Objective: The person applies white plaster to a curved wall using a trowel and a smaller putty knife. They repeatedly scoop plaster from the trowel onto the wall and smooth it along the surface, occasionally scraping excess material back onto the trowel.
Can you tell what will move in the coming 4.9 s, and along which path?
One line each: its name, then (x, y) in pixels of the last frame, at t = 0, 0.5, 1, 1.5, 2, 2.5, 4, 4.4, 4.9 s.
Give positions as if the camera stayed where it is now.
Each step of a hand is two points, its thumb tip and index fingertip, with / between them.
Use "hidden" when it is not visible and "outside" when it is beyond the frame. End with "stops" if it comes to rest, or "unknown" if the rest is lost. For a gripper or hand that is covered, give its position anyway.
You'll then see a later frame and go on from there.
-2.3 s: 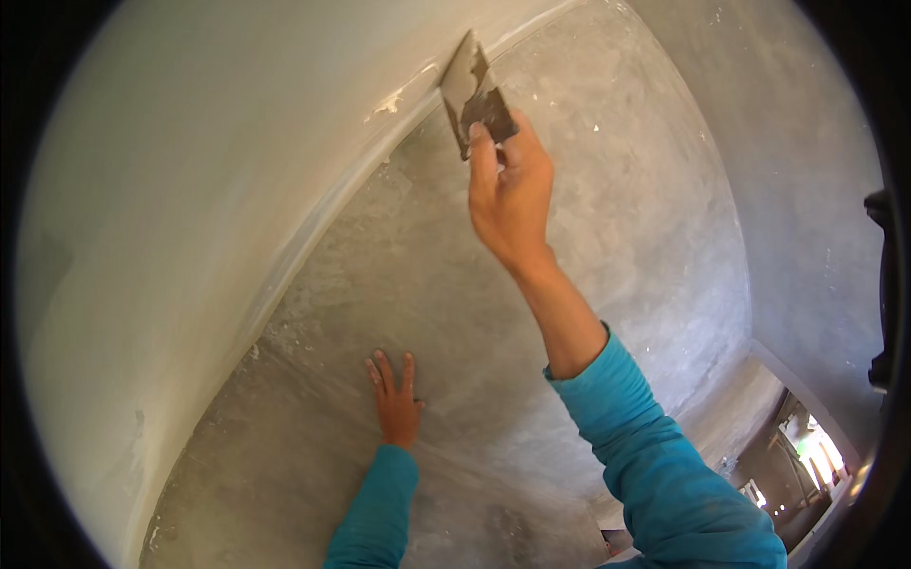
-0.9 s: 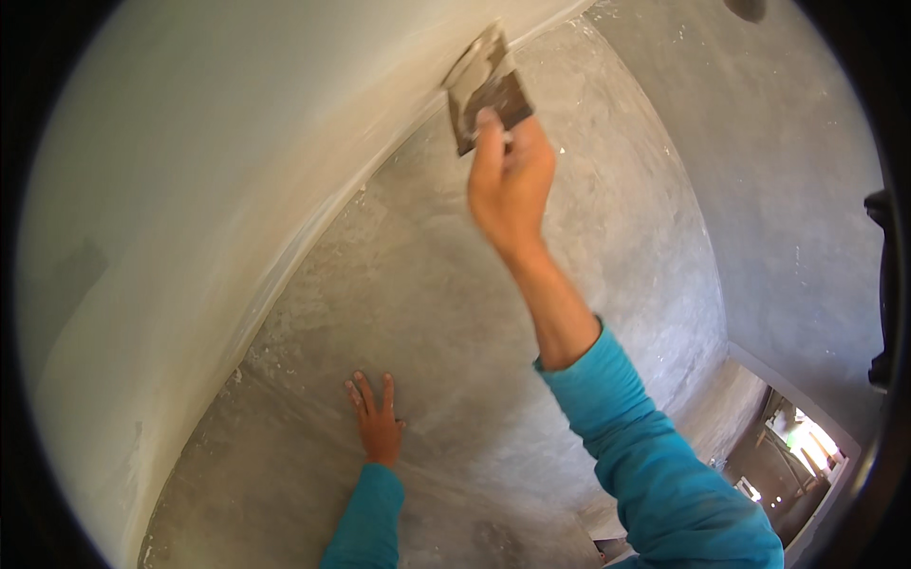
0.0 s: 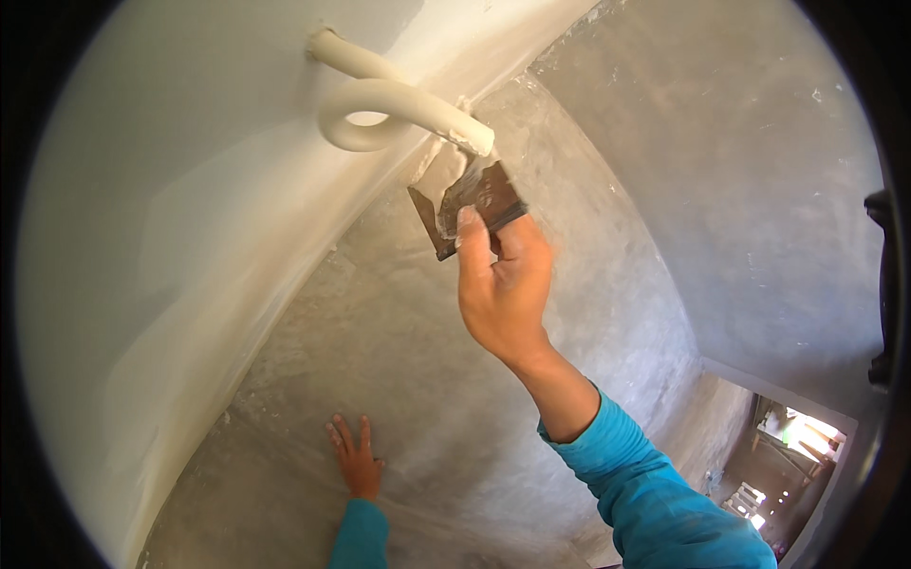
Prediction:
plaster-covered metal putty scraper: (464, 196) (537, 81) (601, 86) (619, 58) outside outside (623, 44) (569, 65) (531, 50)
left hand: (386, 461)/(363, 418) (386, 458)/(363, 416) (409, 417)/(386, 387) (306, 184)/(363, 114) (314, 129)/(386, 115) (307, 133)/(374, 127) (303, 147)/(363, 130) (299, 142)/(366, 125) (295, 137)/(362, 122)
right hand: (467, 217)/(461, 200) (529, 119)/(523, 110) (596, 124)/(597, 112) (619, 83)/(626, 98) outside/(614, 11) (645, 8)/(641, 12) (621, 60)/(612, 55) (575, 73)/(576, 59) (571, 75)/(562, 53)

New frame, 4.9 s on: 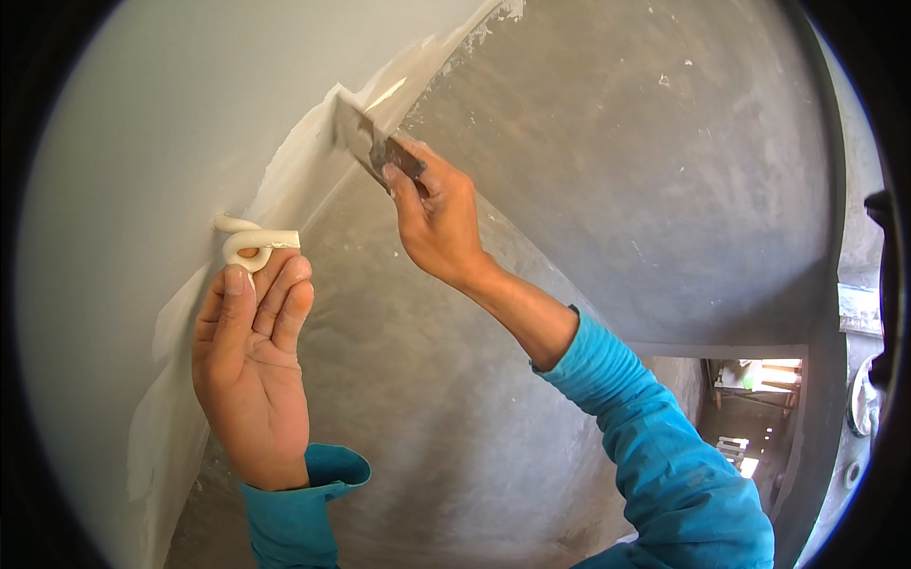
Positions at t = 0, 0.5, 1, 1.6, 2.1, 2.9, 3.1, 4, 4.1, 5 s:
plaster-covered metal putty scraper: (373, 145) (417, 106) (388, 182) (399, 123) (397, 139) (331, 245) (274, 254) (255, 349) (318, 281) (240, 290)
left hand: (228, 266)/(258, 245) (234, 256)/(265, 241) (262, 266)/(283, 232) (279, 314)/(285, 241) (295, 328)/(290, 248) (385, 316)/(318, 237) (421, 505)/(345, 408) unknown
right hand: (403, 159)/(398, 140) (420, 125)/(413, 119) (380, 218)/(381, 185) (398, 160)/(399, 142) (399, 167)/(396, 156) (298, 352)/(298, 317) (256, 300)/(267, 265) (291, 365)/(278, 344) (315, 315)/(308, 294) (251, 356)/(231, 309)

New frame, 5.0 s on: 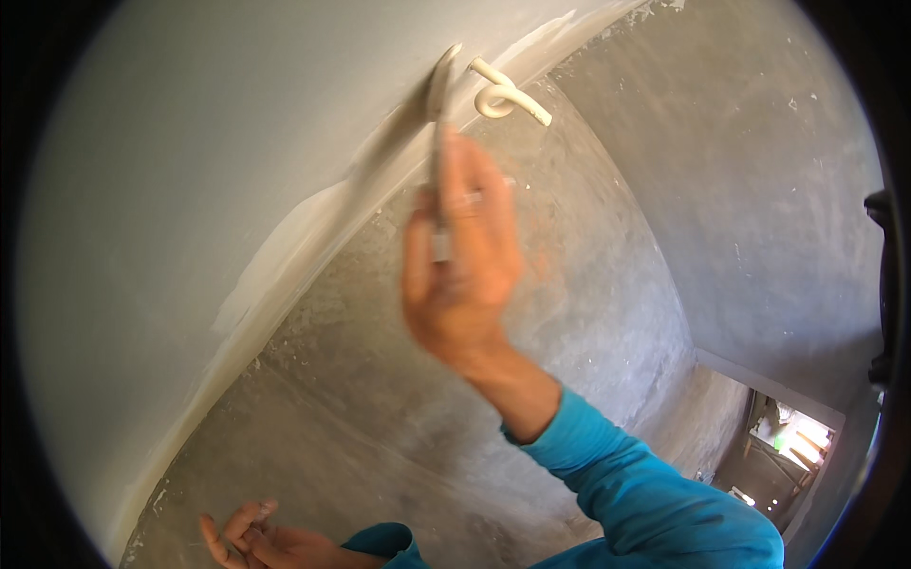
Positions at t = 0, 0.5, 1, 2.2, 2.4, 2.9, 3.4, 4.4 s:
plaster-covered metal putty scraper: (441, 135) (462, 130) (466, 137) (410, 200) (265, 287) (353, 232) (288, 420) (219, 450)
left hand: (230, 536)/(198, 510) (228, 534)/(198, 507) (225, 534)/(195, 509) outside outside unknown
right hand: (420, 209)/(434, 145) (461, 199)/(463, 147) (471, 197)/(474, 147) (402, 262)/(412, 205) (318, 359)/(284, 321) (355, 291)/(348, 251) (309, 411)/(297, 408) (245, 434)/(236, 434)

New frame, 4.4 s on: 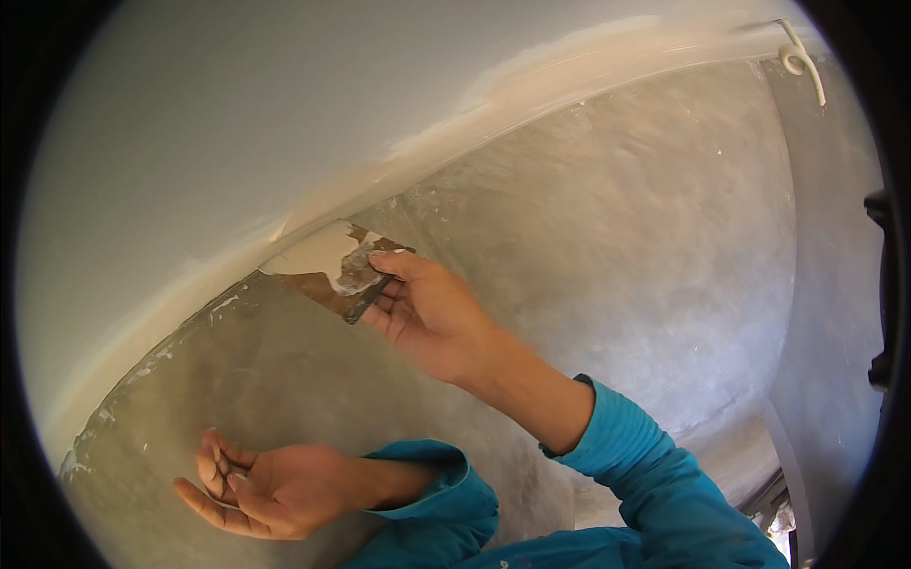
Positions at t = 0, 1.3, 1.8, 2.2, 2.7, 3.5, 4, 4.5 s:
plaster-covered metal putty scraper: (335, 267) (496, 132) (537, 76) (353, 236) (506, 179) (409, 165) (357, 253) (674, 90)
right hand: (381, 257)/(365, 256) (556, 156)/(533, 150) (563, 111)/(533, 102) (414, 226)/(397, 223) (553, 197)/(532, 188) (509, 172)/(483, 173) (411, 239)/(390, 237) (684, 141)/(666, 112)

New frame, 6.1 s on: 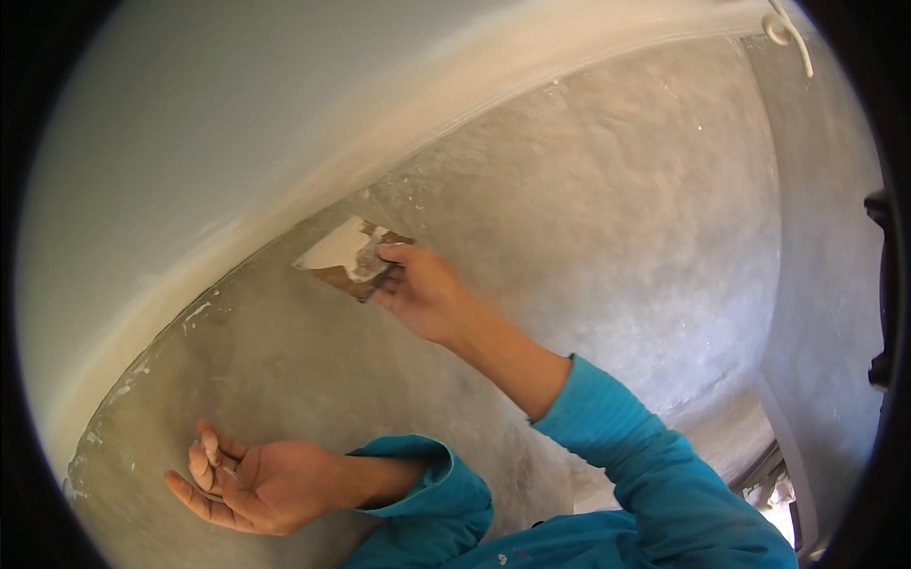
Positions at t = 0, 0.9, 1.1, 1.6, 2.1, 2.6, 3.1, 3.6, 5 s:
plaster-covered metal putty scraper: (353, 256) (382, 244) (315, 228) (303, 253) (392, 208) (451, 149) (420, 197) (416, 192) (418, 188)
left hand: (217, 480)/(171, 467) (214, 475)/(169, 462) (218, 478)/(170, 466) (220, 480)/(171, 468) (216, 484)/(169, 466) (220, 476)/(172, 460) (214, 482)/(168, 458) (236, 488)/(183, 468) (267, 470)/(203, 450)
right hand: (397, 233)/(382, 229) (421, 225)/(408, 222) (355, 210)/(345, 206) (339, 242)/(328, 240) (416, 211)/(405, 208) (484, 152)/(470, 153) (438, 193)/(431, 191) (422, 195)/(415, 193) (421, 193)/(417, 188)

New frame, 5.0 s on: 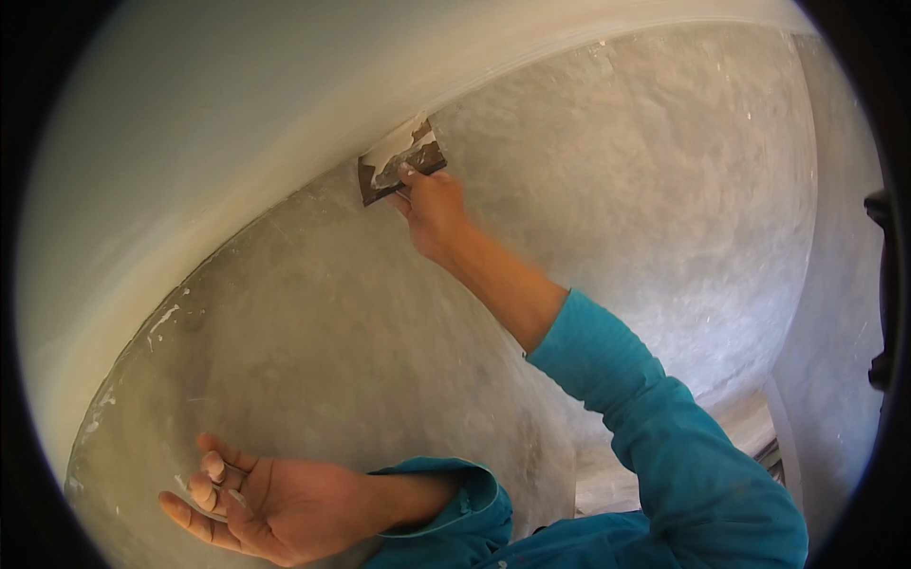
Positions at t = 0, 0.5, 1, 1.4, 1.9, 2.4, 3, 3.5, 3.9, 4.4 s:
plaster-covered metal putty scraper: (399, 159) (410, 210) (684, 359) (662, 404) (632, 387) (601, 383) (600, 377) (570, 410) (571, 419) (565, 429)
red utility knife: hidden hidden hidden hidden hidden hidden hidden outside (726, 557) (727, 521)
left hand: (221, 504)/(169, 479) (225, 505)/(180, 485) (593, 375)/(603, 347) (639, 409)/(648, 400) (608, 388)/(616, 383) (581, 384)/(584, 379) (593, 380)/(594, 373) (554, 400)/(563, 400) (555, 409)/(559, 406) (553, 424)/(553, 418)
right hand: (402, 166)/(398, 159) (436, 241)/(415, 239) (675, 389)/(671, 376) (683, 507)/(681, 495) unknown

